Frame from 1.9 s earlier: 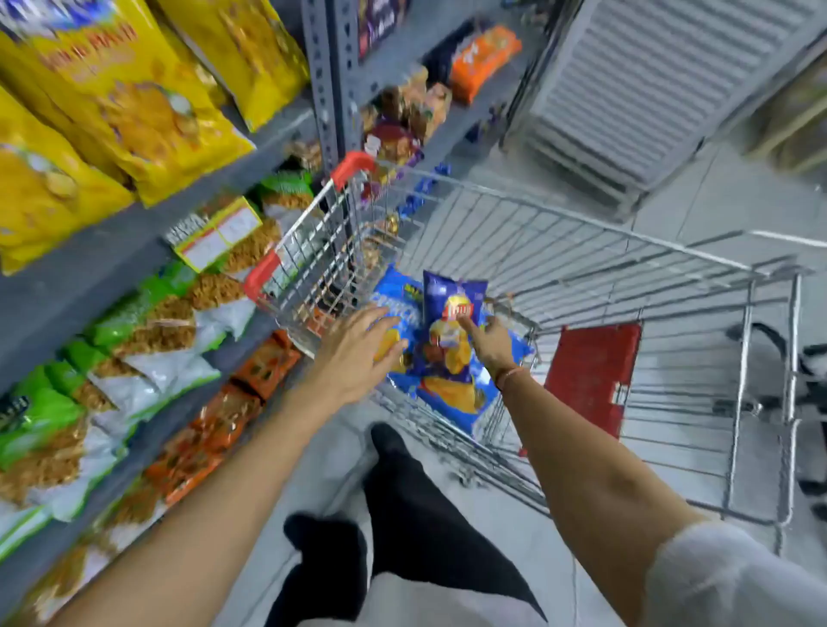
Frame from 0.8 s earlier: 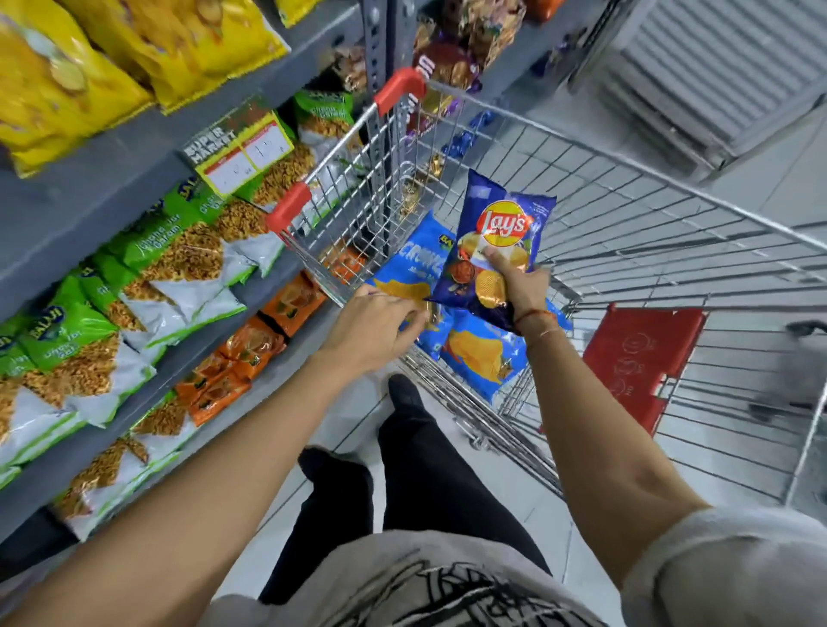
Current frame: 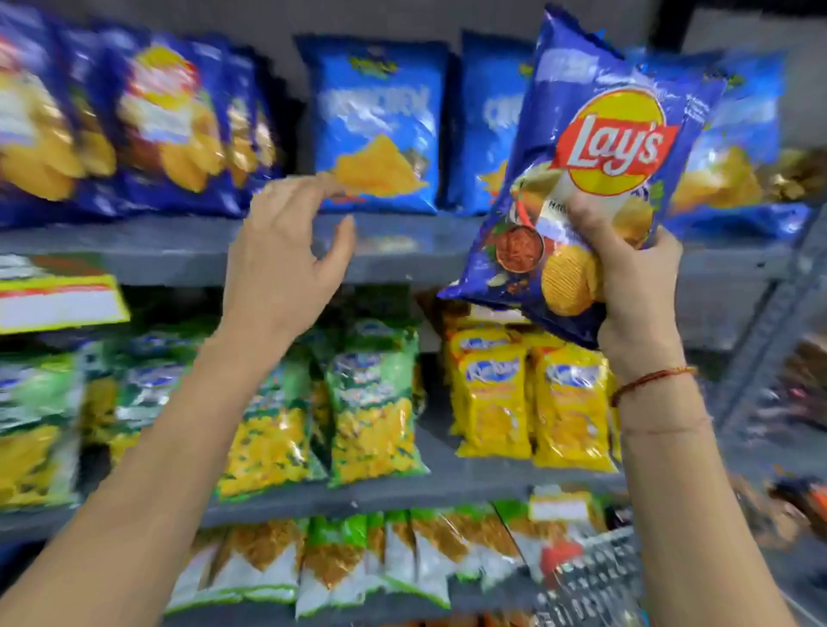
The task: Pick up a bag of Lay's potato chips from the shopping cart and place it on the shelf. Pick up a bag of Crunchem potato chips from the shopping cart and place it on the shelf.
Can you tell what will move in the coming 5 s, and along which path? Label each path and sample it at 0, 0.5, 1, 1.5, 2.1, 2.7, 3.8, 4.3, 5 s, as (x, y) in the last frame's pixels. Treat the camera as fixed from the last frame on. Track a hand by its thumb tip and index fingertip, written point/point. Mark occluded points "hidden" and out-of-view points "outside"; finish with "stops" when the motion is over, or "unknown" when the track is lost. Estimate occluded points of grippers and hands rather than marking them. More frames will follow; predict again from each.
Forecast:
dark blue Lay's chips bag: (588, 181) (225, 89) (194, 139) stops
blue Balaji Crunchem chips bag: outside outside outside outside outside outside outside outside (696, 67)
left hand: (344, 216)/(337, 191) (171, 229)/(145, 242) (166, 234)/(145, 252) (245, 220)/(236, 213) (637, 448)/(625, 442) outside outside (788, 517)/(780, 487) (650, 105)/(594, 67)
right hand: (562, 205)/(582, 201) (188, 87)/(228, 93) (163, 122)/(214, 130) (308, 119)/(340, 124) (709, 466)/(723, 476) outside outside outside (711, 87)/(730, 63)

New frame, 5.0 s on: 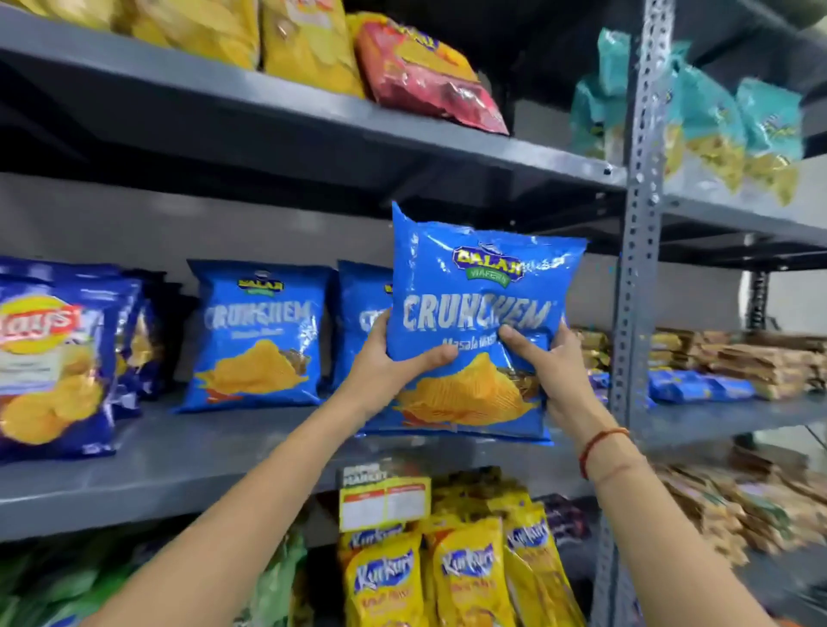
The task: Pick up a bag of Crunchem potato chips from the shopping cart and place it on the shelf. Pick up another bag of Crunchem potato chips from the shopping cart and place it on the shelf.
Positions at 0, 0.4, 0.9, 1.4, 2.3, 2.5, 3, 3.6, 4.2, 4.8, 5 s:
blue Balaji Crunchem chips bag: (476, 330) (402, 336) (401, 347) stops
blue Balaji Crunchem chips bag: hidden hidden hidden hidden outside outside outside outside (553, 467) (260, 326) (229, 336)
left hand: (454, 350)/(420, 313) (386, 342)/(358, 323) (386, 350)/(338, 336) (470, 411)/(462, 384) outside outside outside outside (546, 468)/(511, 440) (243, 321)/(226, 308) (212, 331)/(197, 319)
right hand: (497, 332)/(509, 313) (424, 330)/(435, 318) (419, 337)/(453, 329) (524, 393)/(535, 390) outside outside outside outside (581, 456)/(588, 446) (277, 294)/(300, 295) (244, 309)/(263, 305)

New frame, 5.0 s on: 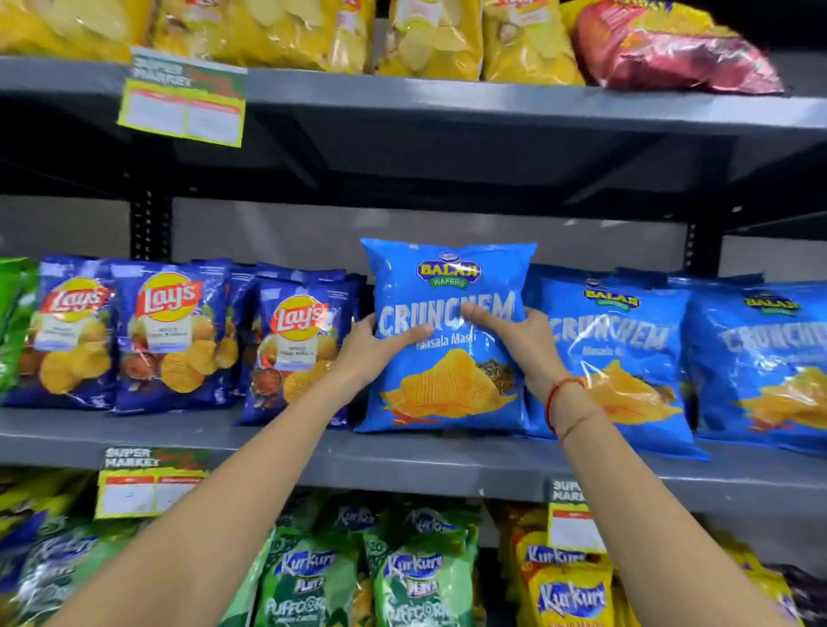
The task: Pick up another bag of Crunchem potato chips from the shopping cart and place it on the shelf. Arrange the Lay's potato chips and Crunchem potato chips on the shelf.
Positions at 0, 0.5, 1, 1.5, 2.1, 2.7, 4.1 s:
dark blue Lay's chips bag: (297, 349) (297, 349) (350, 341) (307, 346) (284, 340) (270, 339) (270, 339)
blue Balaji Crunchem chips bag: (446, 336) (447, 353) (437, 356) (437, 356) (437, 356) (437, 356) (443, 340)
left hand: (432, 331)/(414, 319) (418, 348)/(381, 319) (328, 396)/(271, 348) (256, 426)/(221, 436) (258, 424)/(216, 453) (307, 366)/(292, 355) (434, 364)/(417, 336)
right hand: (461, 312)/(473, 308) (467, 314)/(495, 328) (335, 299)/(399, 280) (279, 325)/(301, 336) (249, 322)/(297, 329) (388, 294)/(417, 296) (458, 330)/(481, 330)

